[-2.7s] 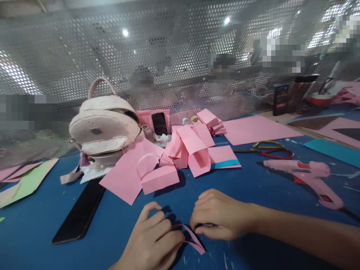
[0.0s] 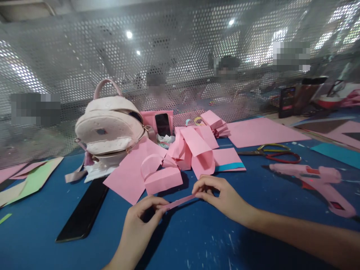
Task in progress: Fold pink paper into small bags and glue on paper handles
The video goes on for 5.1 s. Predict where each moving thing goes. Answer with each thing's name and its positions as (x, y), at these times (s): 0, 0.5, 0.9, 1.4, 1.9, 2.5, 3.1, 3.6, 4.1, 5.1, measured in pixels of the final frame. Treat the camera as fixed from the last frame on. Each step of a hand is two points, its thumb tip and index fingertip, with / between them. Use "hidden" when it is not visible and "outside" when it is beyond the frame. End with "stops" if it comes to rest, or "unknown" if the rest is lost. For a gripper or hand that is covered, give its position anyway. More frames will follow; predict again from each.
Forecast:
narrow pink paper strip: (180, 202) (182, 211) (179, 216) (182, 213) (186, 211) (190, 218) outside (194, 249) stops
pink hot glue gun: (316, 179) (316, 179) (316, 179) (316, 179) (316, 179) (316, 179) (316, 179) (316, 179) (314, 180) (203, 207)
left hand: (166, 205)/(169, 206) (169, 208)/(170, 216) (173, 216)/(175, 224) (188, 229)/(190, 236) (172, 227)/(180, 232) (184, 269)/(207, 255) outside outside outside/(191, 261) (178, 239)/(183, 229)
right hand: (197, 193)/(194, 195) (193, 205)/(193, 207) (195, 214)/(192, 215) (192, 226)/(189, 230) (201, 217)/(201, 217) (195, 206)/(197, 205) (185, 225)/(171, 221) (349, 225)/(346, 229) (309, 194)/(304, 193) (201, 223)/(200, 220)

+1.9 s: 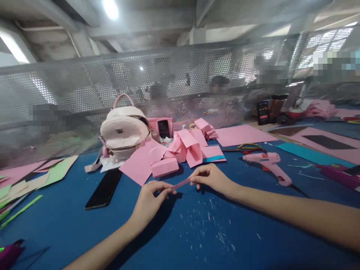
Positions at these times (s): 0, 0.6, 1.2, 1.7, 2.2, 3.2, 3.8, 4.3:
narrow pink paper strip: (181, 184) (184, 186) (181, 211) (186, 202) stops
pink hot glue gun: (269, 162) (269, 162) (269, 162) (269, 162) (265, 161) (190, 172) (192, 172) (194, 172)
left hand: (171, 187)/(176, 191) (178, 202)/(191, 193) (194, 250)/(206, 247) (179, 219)/(187, 214) (180, 207)/(183, 206) (175, 199)/(178, 195) (173, 199)/(179, 192) (172, 197)/(179, 191)
right hand: (190, 179)/(190, 182) (186, 173)/(188, 176) (180, 190)/(171, 188) (265, 173)/(270, 180) (261, 170)/(262, 172) (189, 178)/(190, 183) unknown

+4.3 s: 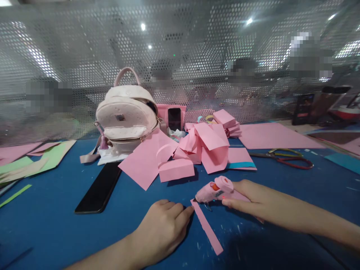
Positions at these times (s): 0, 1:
right hand: (223, 199)/(220, 201) (224, 199)/(205, 194)

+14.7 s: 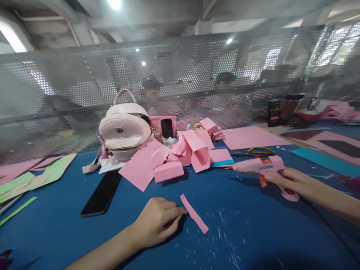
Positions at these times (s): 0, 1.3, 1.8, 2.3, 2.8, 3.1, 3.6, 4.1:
narrow pink paper strip: (193, 214) (194, 214) (196, 216) (199, 220) (200, 207) (203, 202) (219, 213) (192, 215)
pink hot glue gun: (268, 169) (287, 173) stops
small pink paper bag with handle: (168, 172) (168, 172) (168, 172) (168, 172) (168, 172) (169, 172) (180, 184) (185, 193)
left hand: (179, 214)/(188, 213) (180, 196)/(183, 198) (181, 201)/(182, 204) (182, 205)/(184, 209) (172, 196)/(174, 192) (164, 178)/(160, 153) (177, 178)/(179, 180) (181, 187)/(183, 190)
right hand: (262, 172)/(263, 186) (282, 206)/(285, 207) (218, 234)/(220, 234) (222, 223)/(224, 230) (219, 201)/(221, 206) (224, 198)/(225, 203) (244, 202)/(247, 207) (211, 202)/(210, 204)

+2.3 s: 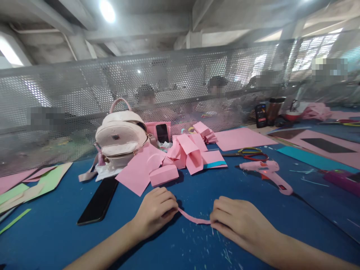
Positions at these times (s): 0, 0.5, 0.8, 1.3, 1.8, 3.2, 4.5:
narrow pink paper strip: (192, 219) (193, 206) (195, 201) (209, 210) (185, 214) (186, 200) (178, 194)
small pink paper bag with handle: (164, 175) (164, 175) (164, 175) (175, 186) (179, 194) (180, 195) (174, 190)
left hand: (176, 205)/(178, 209) (167, 197)/(168, 194) (159, 181)/(155, 158) (171, 179)/(173, 182) (174, 188)/(177, 191) (174, 189)/(176, 194) (168, 183)/(176, 183)
right hand: (212, 218)/(215, 226) (209, 198)/(211, 203) (211, 195)/(214, 199) (229, 197)/(232, 201) (201, 199)/(200, 202) (197, 184)/(198, 187) (185, 189)/(181, 189)

